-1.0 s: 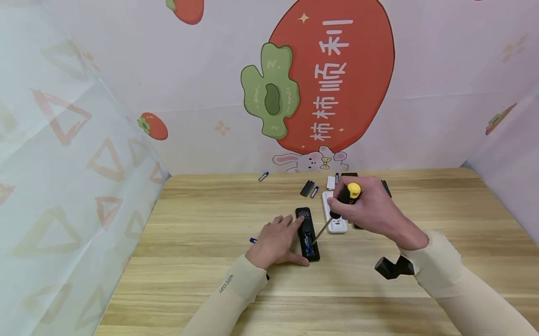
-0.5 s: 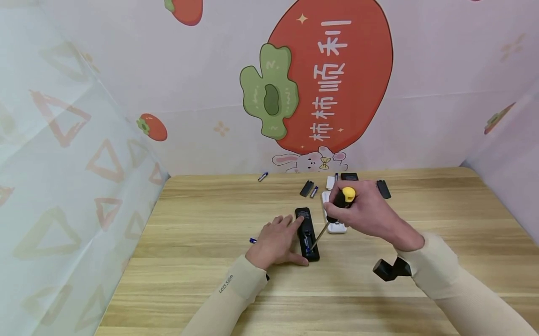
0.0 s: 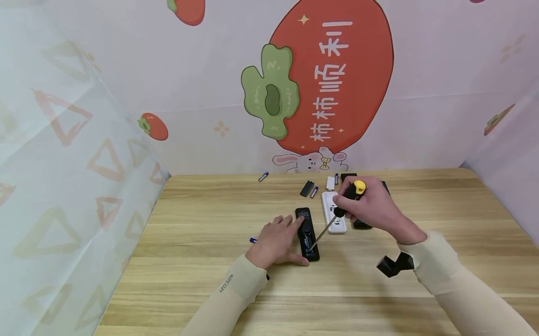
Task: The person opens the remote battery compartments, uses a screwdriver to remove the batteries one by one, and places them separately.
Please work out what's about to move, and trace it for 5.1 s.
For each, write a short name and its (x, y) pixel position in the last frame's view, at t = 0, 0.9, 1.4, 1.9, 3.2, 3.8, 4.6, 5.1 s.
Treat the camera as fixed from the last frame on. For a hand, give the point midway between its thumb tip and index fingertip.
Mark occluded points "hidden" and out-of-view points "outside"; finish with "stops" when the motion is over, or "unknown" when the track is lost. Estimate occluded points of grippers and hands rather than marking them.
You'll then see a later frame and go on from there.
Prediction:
black and yellow screwdriver: (337, 215) (336, 218) (334, 222) (334, 222) (332, 236) (337, 227) (345, 223) (364, 214)
blue and silver battery: (308, 245) (308, 245) (308, 245) (308, 245) (308, 244) (340, 247) (363, 243) (377, 241)
right hand: (334, 202) (334, 207) (329, 218) (328, 216) (324, 237) (330, 236) (339, 226) (362, 207)

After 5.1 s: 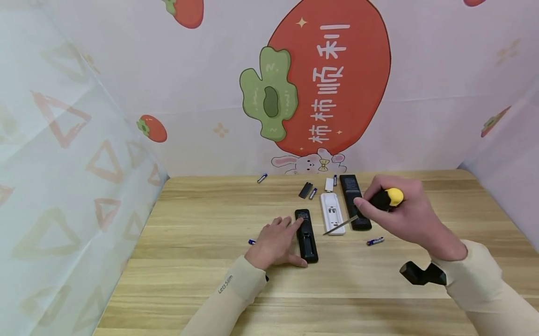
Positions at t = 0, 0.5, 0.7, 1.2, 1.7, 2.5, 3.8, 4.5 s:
black and yellow screwdriver: (362, 215) (374, 206) (378, 201) (376, 191) (394, 193) (411, 183) (422, 205) hidden
right hand: (360, 208) (375, 192) (382, 185) (384, 177) (381, 167) (392, 182) (411, 198) unknown

